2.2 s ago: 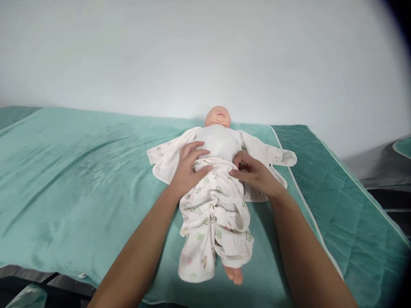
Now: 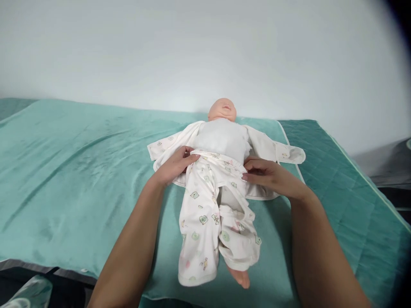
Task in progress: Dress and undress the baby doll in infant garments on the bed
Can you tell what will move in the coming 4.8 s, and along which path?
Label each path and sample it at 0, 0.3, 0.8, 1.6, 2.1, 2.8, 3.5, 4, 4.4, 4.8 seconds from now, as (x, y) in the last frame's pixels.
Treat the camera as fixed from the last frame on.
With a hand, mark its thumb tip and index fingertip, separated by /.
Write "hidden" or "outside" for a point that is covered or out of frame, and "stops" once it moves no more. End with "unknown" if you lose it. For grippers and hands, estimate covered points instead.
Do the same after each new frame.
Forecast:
white printed baby pants: (215, 210) (215, 209) (214, 208) (219, 207) (221, 204) (217, 203) (224, 206) (219, 207) (216, 207) (219, 203)
left hand: (199, 155)/(197, 153) (199, 155)/(198, 157) (195, 153)/(198, 152) (197, 154)/(199, 153) (197, 165)/(200, 151) (196, 160)/(196, 145) (195, 155)/(195, 153) (198, 160)/(204, 159) (201, 171)/(205, 158) (203, 165)/(206, 159)
right hand: (244, 177)/(247, 179) (243, 178)/(244, 182) (245, 172)/(248, 173) (245, 158)/(247, 153) (239, 162)/(247, 150) (237, 163)/(233, 157) (245, 167)/(243, 160) (237, 165)/(232, 158) (234, 165)/(230, 156) (234, 160)/(238, 151)

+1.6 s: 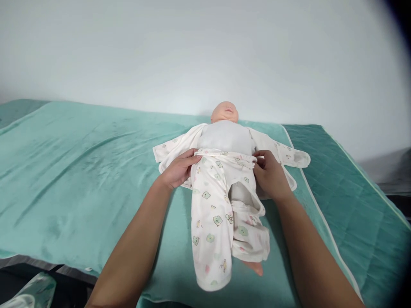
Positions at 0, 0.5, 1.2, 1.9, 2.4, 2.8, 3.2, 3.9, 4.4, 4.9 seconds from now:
left hand: (203, 157)/(204, 155) (202, 167)/(205, 154) (202, 163)/(201, 148) (201, 158)/(200, 155) (203, 162)/(209, 162) (206, 173)/(210, 160) (209, 168)/(211, 162) (204, 165)/(204, 161) (195, 158)/(195, 155) (218, 161)/(217, 156)
right hand: (250, 162)/(252, 156) (244, 165)/(252, 154) (242, 166)/(238, 160) (250, 171)/(248, 164) (242, 169)/(237, 162) (239, 168)/(235, 159) (239, 163)/(242, 154) (242, 167)/(245, 160) (248, 168)/(247, 160) (240, 167)/(245, 160)

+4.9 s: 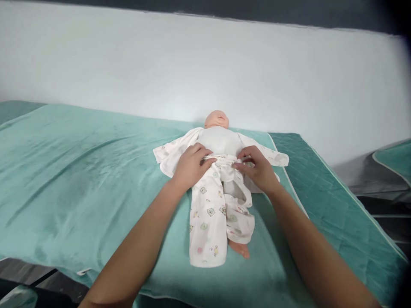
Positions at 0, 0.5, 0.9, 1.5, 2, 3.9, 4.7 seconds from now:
white printed baby pants: (218, 205) (217, 197) (213, 195) (214, 195) (216, 198) (219, 199) (215, 198)
baby doll: (218, 138) (218, 138) (218, 138) (218, 138) (218, 138) (222, 129) (221, 131)
left hand: (215, 159)/(213, 155) (214, 135)/(206, 145) (197, 128)/(192, 140) (200, 139)/(196, 148) (196, 158)/(200, 150) (207, 150)/(209, 148) (200, 147)/(199, 143)
right hand: (233, 164)/(237, 159) (229, 145)/(228, 156) (243, 151)/(240, 155) (239, 148)/(238, 155) (238, 157)/(239, 153) (239, 150)/(235, 146) (244, 147)/(248, 146)

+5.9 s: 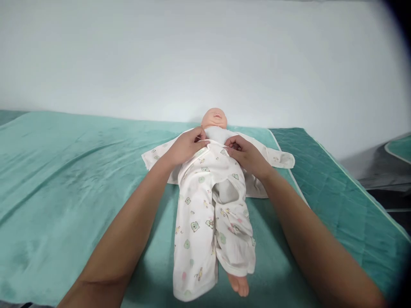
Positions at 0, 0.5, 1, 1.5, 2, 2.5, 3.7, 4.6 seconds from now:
white printed baby pants: (211, 214) (210, 204) (209, 203) (210, 203) (211, 203) (214, 203) (212, 206) (211, 205)
baby doll: (215, 133) (215, 133) (215, 133) (215, 133) (215, 125) (213, 120) stops
left hand: (209, 142)/(203, 143) (197, 132)/(191, 134) (187, 136)/(182, 140) (187, 151)/(191, 147) (191, 150)/(196, 151) (196, 155)/(199, 150) (199, 150)/(201, 148) (192, 145)/(195, 148)
right hand: (224, 148)/(225, 147) (244, 133)/(237, 141) (236, 141)/(241, 150) (236, 148)/(234, 149) (235, 159)/(232, 156) (232, 154)/(229, 151) (229, 155)/(225, 154) (230, 152)/(229, 157)

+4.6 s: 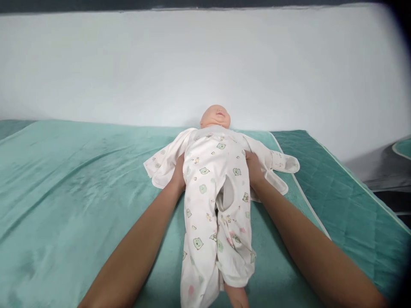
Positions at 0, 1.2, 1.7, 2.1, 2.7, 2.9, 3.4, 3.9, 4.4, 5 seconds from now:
white printed baby pants: (214, 212) (217, 214) (219, 230) (224, 267) (217, 227) (217, 242) (220, 260) (219, 257) (219, 274) (215, 224)
left hand: (194, 152)/(197, 154) (184, 262)/(187, 245) outside outside outside/(229, 307) outside outside outside outside (191, 193)/(197, 185)
right hand: (232, 158)/(231, 162) (253, 269)/(246, 243) (249, 286)/(242, 284) outside outside outside outside outside outside (237, 198)/(229, 186)

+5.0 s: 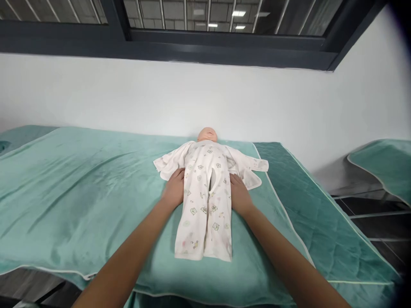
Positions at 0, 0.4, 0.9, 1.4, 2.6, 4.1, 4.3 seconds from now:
white printed baby shirt: (241, 163) (241, 163) (241, 163) (241, 163) (179, 167) (208, 172) (208, 172)
left hand: (191, 183)/(195, 178) (200, 182)/(199, 176) (196, 182)/(197, 181) (185, 196)/(187, 203) (166, 174)/(161, 171) (206, 142)/(205, 144) (207, 142)/(206, 143)
right hand: (224, 187)/(219, 179) (218, 185)/(214, 177) (222, 189)/(221, 189) unknown

